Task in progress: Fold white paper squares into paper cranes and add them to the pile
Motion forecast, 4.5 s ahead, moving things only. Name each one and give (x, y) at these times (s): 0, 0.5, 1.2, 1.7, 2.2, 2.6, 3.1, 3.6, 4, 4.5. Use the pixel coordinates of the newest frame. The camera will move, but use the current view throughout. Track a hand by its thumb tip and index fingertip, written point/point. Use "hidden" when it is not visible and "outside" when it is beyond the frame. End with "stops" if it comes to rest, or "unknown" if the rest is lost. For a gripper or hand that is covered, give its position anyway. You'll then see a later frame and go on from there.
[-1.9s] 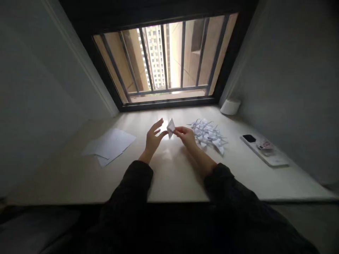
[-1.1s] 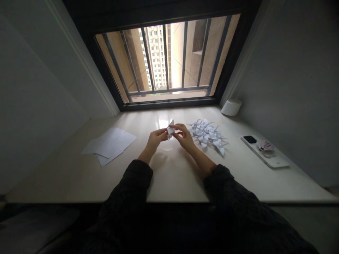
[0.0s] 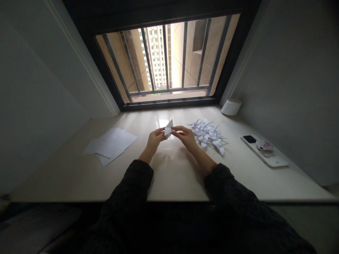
partly folded white paper crane: (169, 129) (170, 132) (171, 133) (170, 134) (171, 134) (171, 133) (172, 133) (172, 136) stops
left hand: (168, 131)/(168, 128) (170, 134)/(170, 129) (171, 135)/(171, 131) (169, 135)/(169, 132) (169, 135)/(168, 132) (168, 133)/(168, 131) (170, 133)/(166, 127) (169, 133)/(169, 132) (168, 131)/(168, 132) (171, 135)/(170, 134)
right hand: (172, 133)/(172, 128) (173, 134)/(171, 131) (174, 135)/(174, 132) (172, 138)/(171, 133) (173, 136)/(171, 133) (174, 131)/(172, 132) (173, 132)/(174, 130) (172, 134)/(172, 132) (171, 133)/(171, 130) (171, 135)/(171, 136)

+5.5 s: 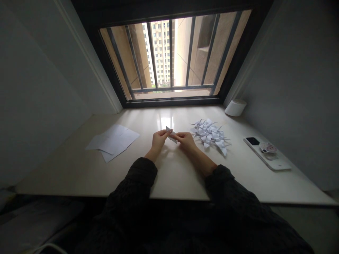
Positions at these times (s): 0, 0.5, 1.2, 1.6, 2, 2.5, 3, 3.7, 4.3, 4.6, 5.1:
left hand: (173, 131)/(173, 131) (172, 130)/(173, 129) (169, 128)/(170, 129) (167, 128)/(168, 128) (163, 127)/(167, 129) (162, 126)/(166, 127) (172, 130)/(172, 131) (177, 133)/(177, 136) (177, 133)/(177, 137) (178, 133)/(177, 137) (180, 136)/(180, 140)
right hand: (172, 135)/(172, 139) (171, 135)/(172, 140) (170, 137)/(172, 141) (169, 138)/(170, 141) (167, 139)/(169, 143) (167, 139)/(171, 144) (175, 130)/(173, 134) (177, 130)/(176, 131) (178, 129)/(178, 133) (178, 130)/(177, 131) (182, 127)/(181, 129)

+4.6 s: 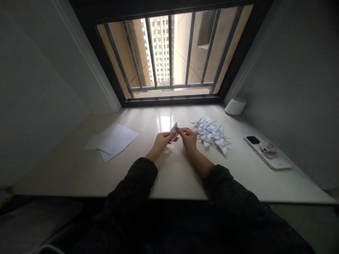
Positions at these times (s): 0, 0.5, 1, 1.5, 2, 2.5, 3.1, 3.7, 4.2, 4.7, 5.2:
left hand: (177, 132)/(177, 136) (180, 135)/(180, 139) (177, 134)/(176, 139) (178, 136)/(177, 139) (177, 132)/(177, 135) (179, 136)/(178, 139) (174, 131)/(173, 131) (171, 130)/(168, 125) (171, 130)/(166, 121) (172, 132)/(172, 128) (174, 132)/(173, 129)
right hand: (178, 129)/(177, 130) (181, 126)/(180, 128) (174, 133)/(174, 136) (178, 129)/(177, 131) (180, 126)/(179, 128) (180, 127)/(179, 129) (183, 125)/(180, 128) (174, 135)/(172, 127) (175, 135)/(174, 125) (175, 133)/(174, 125) (176, 130)/(176, 128)

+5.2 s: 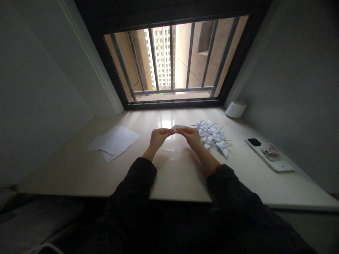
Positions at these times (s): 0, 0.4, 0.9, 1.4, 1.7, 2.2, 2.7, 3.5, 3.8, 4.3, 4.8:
left hand: (175, 133)/(174, 130) (173, 131)/(172, 129) (172, 131)/(170, 129) (165, 126)/(164, 125) (173, 132)/(171, 126) (171, 130)/(171, 128) (172, 130)/(171, 127) (173, 130)/(171, 127) (173, 130)/(171, 127) (172, 129)/(170, 125) (175, 132)/(171, 123)

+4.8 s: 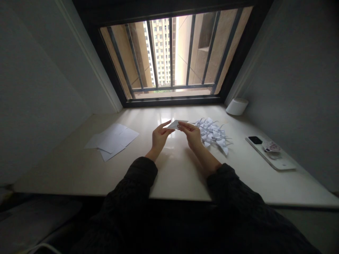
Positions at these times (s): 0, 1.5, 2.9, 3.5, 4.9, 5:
partly folded white paper crane: (175, 124) (177, 125) (176, 131) (169, 127) (175, 129) (175, 129)
left hand: (175, 130)/(170, 121) (174, 130)/(172, 125) (174, 129)/(173, 129) (172, 128)/(163, 120) (172, 129)/(172, 124) (172, 129)/(171, 124)
right hand: (178, 126)/(179, 122) (175, 129)/(183, 127) (178, 128)/(180, 122) (175, 129)/(174, 127) (174, 132)/(173, 125) (174, 132)/(173, 125)

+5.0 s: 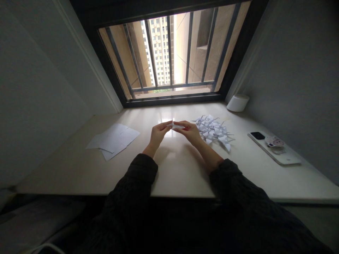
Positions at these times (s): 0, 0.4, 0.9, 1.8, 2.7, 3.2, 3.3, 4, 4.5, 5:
left hand: (173, 126)/(172, 121) (173, 127)/(172, 121) (175, 128)/(174, 122) (172, 125)/(171, 124) (173, 125)/(171, 124) (173, 125)/(171, 124) (173, 125)/(171, 123) (172, 125)/(170, 124) (172, 126)/(163, 130) (174, 127)/(163, 126)
right hand: (175, 129)/(174, 123) (175, 129)/(174, 123) (176, 127)/(176, 124) (177, 126)/(178, 125) (177, 125)/(179, 122) (178, 126)/(180, 122) (179, 125)/(180, 122) (178, 126)/(179, 122) (178, 125)/(180, 123) (177, 127)/(184, 127)

